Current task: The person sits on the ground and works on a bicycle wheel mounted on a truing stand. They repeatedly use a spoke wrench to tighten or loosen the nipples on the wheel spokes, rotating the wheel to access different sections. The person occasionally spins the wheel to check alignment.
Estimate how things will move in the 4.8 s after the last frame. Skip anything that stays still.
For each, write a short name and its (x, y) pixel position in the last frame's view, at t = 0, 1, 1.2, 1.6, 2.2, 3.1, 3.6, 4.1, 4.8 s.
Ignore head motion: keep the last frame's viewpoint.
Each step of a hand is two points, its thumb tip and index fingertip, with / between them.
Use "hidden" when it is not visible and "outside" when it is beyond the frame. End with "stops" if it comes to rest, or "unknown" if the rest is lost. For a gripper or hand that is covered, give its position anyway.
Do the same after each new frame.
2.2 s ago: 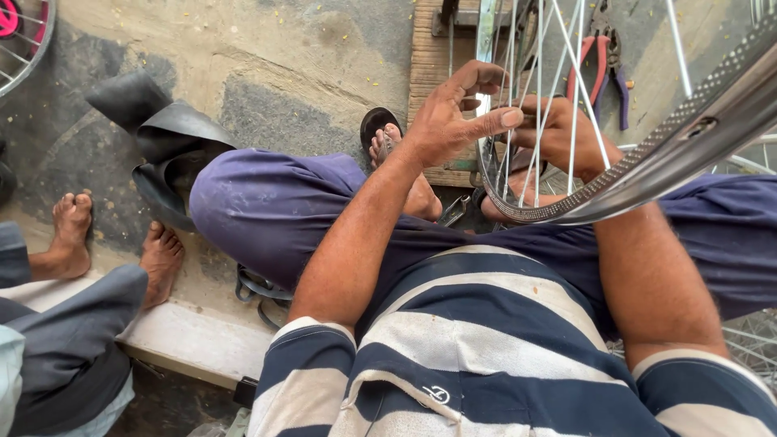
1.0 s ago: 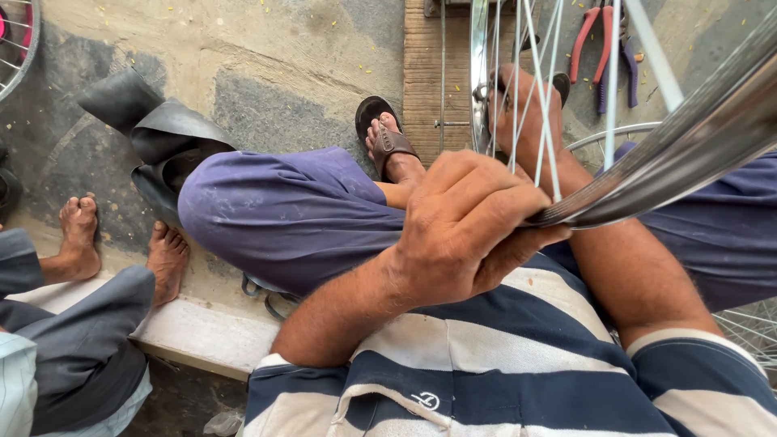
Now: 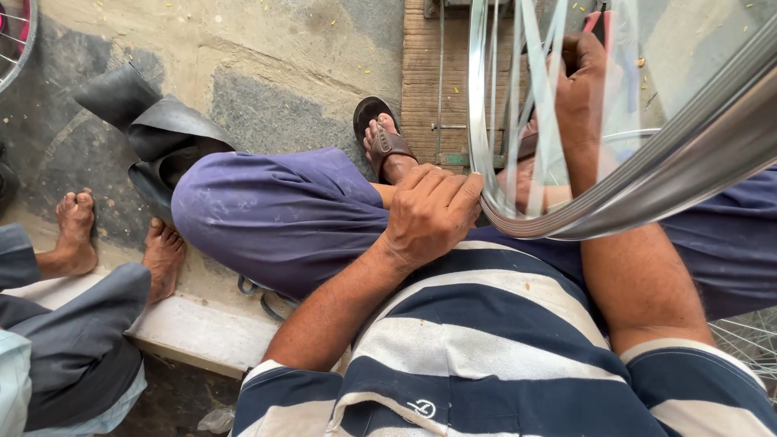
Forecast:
silver spoked bicycle wheel: (613, 112) (622, 114) (613, 108) (599, 113) (598, 117) (595, 116) (581, 115) (567, 92) (598, 80)
small round metal spoke wrench: hidden (556, 52) (559, 67) (566, 97) (523, 116) (527, 111) (516, 113) (499, 123) (489, 118)
left hand: (478, 197)/(477, 173) (557, 253)/(537, 208) (487, 200)/(486, 179) (467, 181)/(456, 166) (476, 192)/(471, 163) (465, 185)/(464, 157) (473, 188)/(470, 167) (510, 76)/(478, 5) (526, 78)/(503, 7)
right hand: (560, 50)/(561, 51) (564, 60)/(559, 51) (565, 54)/(566, 48) (573, 102)/(580, 98) (518, 127)/(513, 122) (526, 101)/(522, 118) (521, 100)/(519, 115) (509, 125)/(504, 103) (493, 114)/(496, 91)

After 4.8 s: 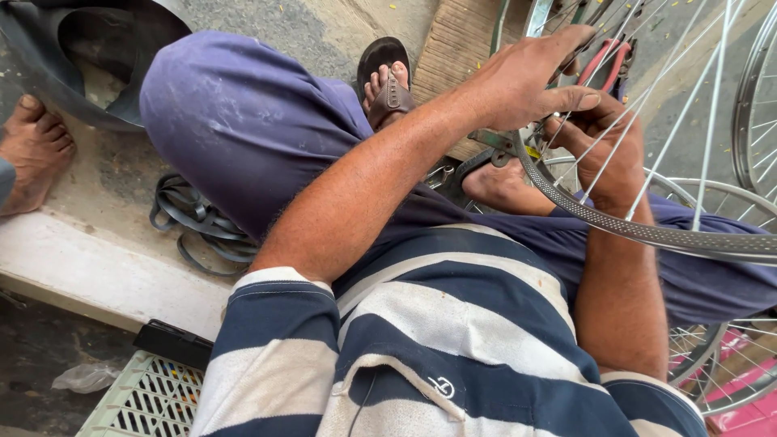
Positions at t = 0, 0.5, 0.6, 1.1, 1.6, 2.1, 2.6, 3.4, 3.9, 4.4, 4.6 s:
silver spoked bicycle wheel: (656, 127) (665, 126) (664, 126) (668, 118) (672, 112) (674, 110) (669, 111) (664, 118) stops
small round metal spoke wrench: (543, 126) (552, 125) (550, 127) (548, 121) (563, 116) (584, 121) (580, 125) (547, 128) (543, 125) (537, 128) (554, 118)
right hand: (552, 124)/(558, 104) (563, 127)/(562, 101) (559, 127)/(562, 100) (555, 122)/(555, 101) (580, 103)/(582, 87) (578, 113)/(582, 93) (576, 121)/(583, 97) (556, 126)/(559, 104) (555, 117)/(554, 103) (543, 128)/(543, 109) (528, 107)/(552, 92)

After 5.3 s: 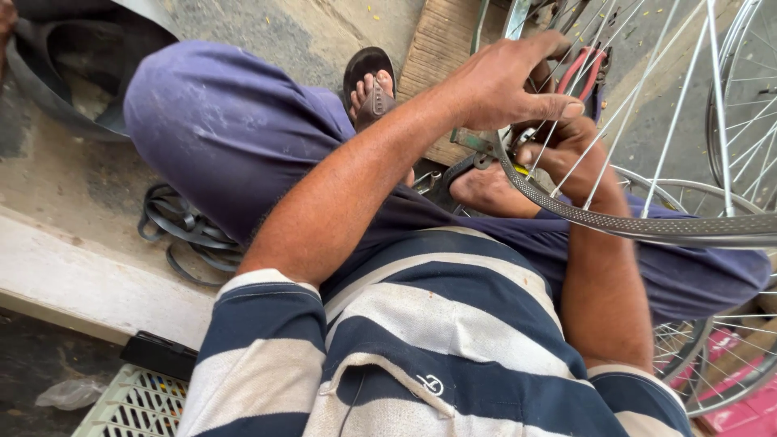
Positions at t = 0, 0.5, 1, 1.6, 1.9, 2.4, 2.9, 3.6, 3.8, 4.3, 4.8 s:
silver spoked bicycle wheel: (643, 119) (656, 128) (643, 131) (670, 131) (670, 133) (667, 142) (670, 148) (633, 158) (654, 158) (635, 161) (621, 161)
small round metal spoke wrench: (526, 138) (523, 119) (514, 121) (554, 166) (537, 153) (509, 114) (524, 107) (544, 97) (552, 100) stops
left hand: (580, 113)/(567, 40) (560, 96)/(552, 17) (547, 101)/(539, 19) (579, 128)/(561, 23) (583, 122)/(564, 14) (576, 80)/(556, 22) (539, 212)/(553, 186) (501, 190)/(510, 171) (531, 207)/(538, 180) (511, 187)/(524, 160) (502, 182)/(509, 163)
right hand: (521, 153)/(520, 126) (536, 110)/(534, 93) (517, 123)/(512, 109) (577, 175)/(550, 135) (533, 155)/(535, 125) (522, 120)/(516, 101) (585, 84)/(578, 79) (554, 103)/(556, 94) (555, 101)/(558, 94) (562, 106)/(567, 91) (558, 101)/(565, 94)

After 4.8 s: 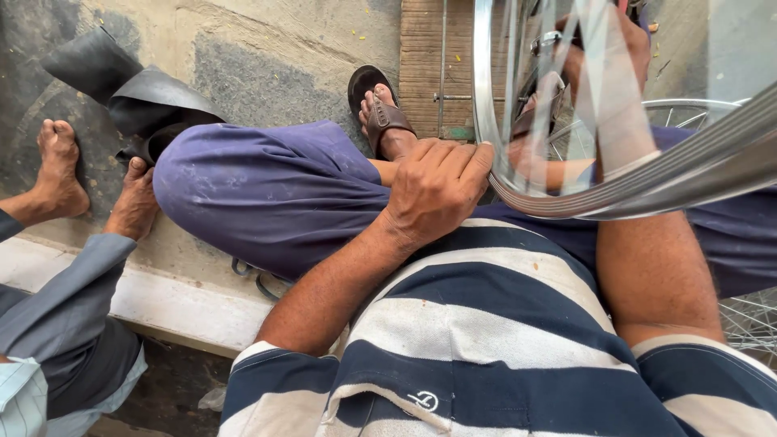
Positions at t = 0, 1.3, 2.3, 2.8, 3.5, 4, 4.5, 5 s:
silver spoked bicycle wheel: (619, 107) (608, 62) (642, 42) (646, 35) (639, 25) outside outside outside
small round metal spoke wrench: (549, 42) (515, 76) (531, 78) (511, 84) (530, 120) (520, 100) (529, 138) (506, 114)
left hand: (485, 165)/(485, 145) (511, 11)/outside (529, 61)/(518, 47) (535, 82)/(523, 72) (536, 130)/(522, 113) (531, 122)/(538, 75) (510, 149)/(548, 115) (513, 49)/outside
right hand: (557, 45)/(562, 36) (518, 81)/(516, 56) (517, 139)/(537, 115) (515, 133)/(527, 115) (530, 159)/(531, 150) (547, 140)/(556, 123) (552, 166)/(550, 149) (516, 116)/(505, 84)

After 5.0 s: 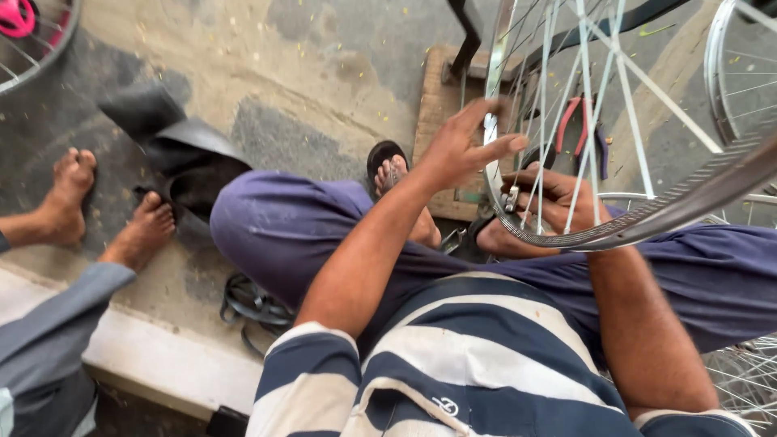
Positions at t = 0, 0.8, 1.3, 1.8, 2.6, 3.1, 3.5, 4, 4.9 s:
silver spoked bicycle wheel: (625, 112) (613, 132) (619, 122) (634, 138) (588, 173) (590, 175) (589, 174) (588, 183) (584, 188)
small round metal spoke wrench: (511, 198) (502, 178) (503, 163) hidden hidden (530, 158) (499, 167) (485, 178) (480, 191)
left hand: (520, 151)/(505, 117) (513, 163)/(516, 144) (511, 178)/(504, 146) (583, 244)/(570, 201) (487, 229)/(490, 207) (491, 232)/(492, 210) (494, 236)/(496, 215) (480, 230)/(484, 212) (476, 232)/(479, 212)
right hand: (520, 200)/(510, 176) (510, 180)/(511, 164) (514, 164)/(510, 156) (522, 144)/(518, 138) (543, 145)/(538, 138) (533, 148)/(534, 144) (506, 167)/(506, 153) (495, 179)/(490, 163) (477, 185)/(492, 175)

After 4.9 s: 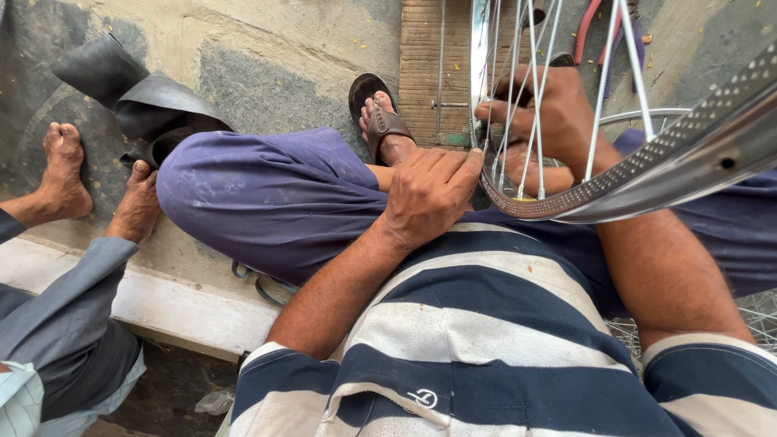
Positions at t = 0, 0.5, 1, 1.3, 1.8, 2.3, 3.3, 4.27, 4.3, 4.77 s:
silver spoked bicycle wheel: (617, 107) (617, 110) (615, 111) (613, 110) (614, 109) (610, 109) (598, 113) (609, 111) (610, 112) (602, 111)
small round metal spoke wrench: (483, 119) (501, 146) (481, 135) (485, 117) (492, 90) (489, 98) (537, 50) (539, 56) stops
left hand: (476, 175)/(478, 152) (501, 211)/(498, 186) (477, 184)/(478, 166) (480, 183)/(480, 160) (494, 202)/(495, 174) (493, 202)/(492, 176) (544, 226)/(528, 189) (483, 173)/(479, 145) (484, 173)/(479, 145) (500, 209)/(485, 155)
right hand: (479, 112)/(498, 95) (518, 143)/(492, 119) (471, 125)/(495, 103) (491, 126)/(484, 99) (500, 95)/(493, 69) (491, 108)/(488, 83) (545, 57)/(549, 44) (560, 58)/(547, 39) (558, 54)/(547, 37) (552, 53)/(544, 44)

